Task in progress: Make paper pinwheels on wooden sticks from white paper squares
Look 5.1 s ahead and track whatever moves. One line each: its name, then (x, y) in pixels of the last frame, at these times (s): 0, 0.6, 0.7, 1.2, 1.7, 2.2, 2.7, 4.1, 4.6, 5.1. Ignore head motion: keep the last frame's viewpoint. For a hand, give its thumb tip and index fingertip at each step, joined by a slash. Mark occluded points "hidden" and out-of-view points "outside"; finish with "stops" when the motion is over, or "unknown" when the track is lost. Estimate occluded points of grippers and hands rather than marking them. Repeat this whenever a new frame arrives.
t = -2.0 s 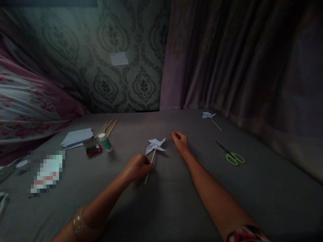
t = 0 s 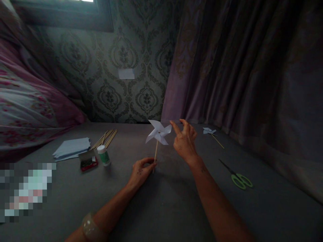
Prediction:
white paper pinwheel on a wooden stick: (158, 137) (155, 135) (155, 135) (157, 137) (158, 138) (161, 139) (162, 139) (163, 139) (145, 133) (143, 134)
left hand: (156, 163)/(156, 161) (156, 161)/(156, 159) (156, 161)/(156, 159) (155, 162)/(156, 160) (156, 163)/(156, 161) (156, 164)/(156, 161) (156, 164)/(157, 161) (156, 163)/(156, 161) (154, 156)/(152, 155) (154, 156)/(152, 157)
right hand: (180, 137)/(171, 123) (168, 149)/(161, 140) (166, 151)/(158, 144) (174, 143)/(168, 134) (178, 143)/(172, 134) (179, 141)/(173, 132) (180, 137)/(175, 133) (183, 140)/(177, 136) (155, 160)/(157, 161) (152, 164)/(153, 165)

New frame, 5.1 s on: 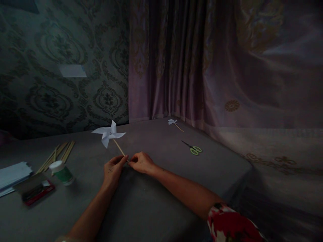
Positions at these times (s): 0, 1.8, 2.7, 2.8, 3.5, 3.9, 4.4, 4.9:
white paper pinwheel on a wooden stick: (112, 137) (163, 126) stops
left hand: (128, 155)/(127, 157) (130, 157)/(128, 161) (129, 158)/(128, 161) (129, 158)/(128, 161) (129, 157)/(129, 161) (129, 158)/(129, 160) (131, 163)/(133, 164) (133, 165)/(134, 165)
right hand: (128, 164)/(129, 164) (169, 132)/(169, 132) (170, 134)/(169, 133) (169, 134)/(169, 133) (169, 134)/(169, 134) (168, 136)/(167, 137) (152, 155)/(151, 155) (148, 161)/(147, 158)

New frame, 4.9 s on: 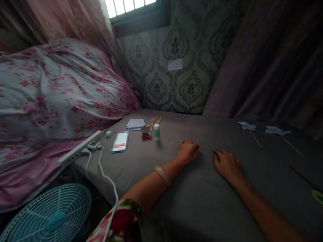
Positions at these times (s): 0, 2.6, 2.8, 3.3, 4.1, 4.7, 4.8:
green-handled scissors: (312, 187) (312, 187) (312, 187) (312, 187) (246, 145) (221, 145) (220, 145)
white paper square: hidden (139, 122) (140, 122) (138, 123) (185, 124) (196, 133) (195, 132)
left hand: (198, 149)/(198, 150) (143, 125)/(137, 124) (141, 125)/(137, 124) (135, 121)/(136, 121) (181, 126)/(178, 127) (192, 136)/(188, 138) (192, 138)/(188, 138)

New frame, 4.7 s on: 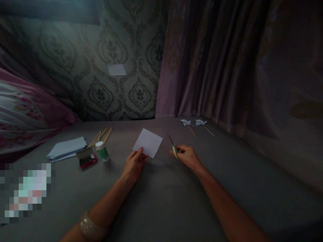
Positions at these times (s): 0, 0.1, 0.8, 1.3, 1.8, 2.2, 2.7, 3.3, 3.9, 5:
green-handled scissors: (173, 146) (173, 146) (183, 140) (172, 149) (159, 157) (161, 158) (162, 147) (155, 147) (156, 149) (155, 150)
white paper square: (148, 143) (147, 142) (145, 138) (157, 134) (160, 137) (160, 135) (146, 135) (143, 131) (148, 130) (149, 131)
left hand: (145, 148)/(141, 151) (145, 150)/(141, 152) (145, 150)/(141, 150) (158, 146)/(155, 147) (161, 149)/(159, 150) (158, 147)/(156, 148) (151, 144)/(147, 146) (147, 140)/(143, 142) (151, 136)/(148, 139) (153, 139)/(151, 141)
right hand: (170, 152)/(171, 150) (171, 153)/(171, 150) (178, 142)/(177, 144) (171, 153)/(166, 156) (156, 165)/(157, 167) (158, 165)/(161, 164) (161, 152)/(163, 153) (154, 152)/(159, 158) (155, 154)/(161, 161) (155, 155)/(161, 162)

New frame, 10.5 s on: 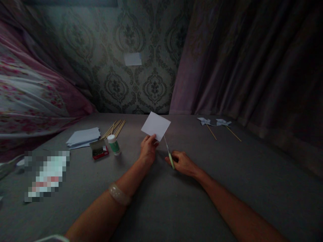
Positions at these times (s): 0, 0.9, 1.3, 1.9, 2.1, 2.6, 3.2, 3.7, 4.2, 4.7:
green-handled scissors: (169, 153) (189, 139) (186, 139) (190, 138) (190, 137) (172, 152) stops
white paper square: (156, 126) (170, 137) (171, 138) (173, 133) (170, 130) (153, 115) (158, 117) stops
left hand: (158, 135)/(153, 137) (164, 137)/(162, 138) (165, 137)/(163, 138) (175, 145)/(172, 144) (173, 143)/(170, 143) (160, 128)/(154, 132) (164, 129)/(159, 131) stops
right hand: (164, 159)/(173, 165) (181, 140)/(183, 148) (178, 142)/(179, 145) (181, 140)/(182, 143) (182, 138)/(183, 142) (166, 154)/(169, 163) (166, 155)/(172, 164) (166, 154)/(172, 163) stops

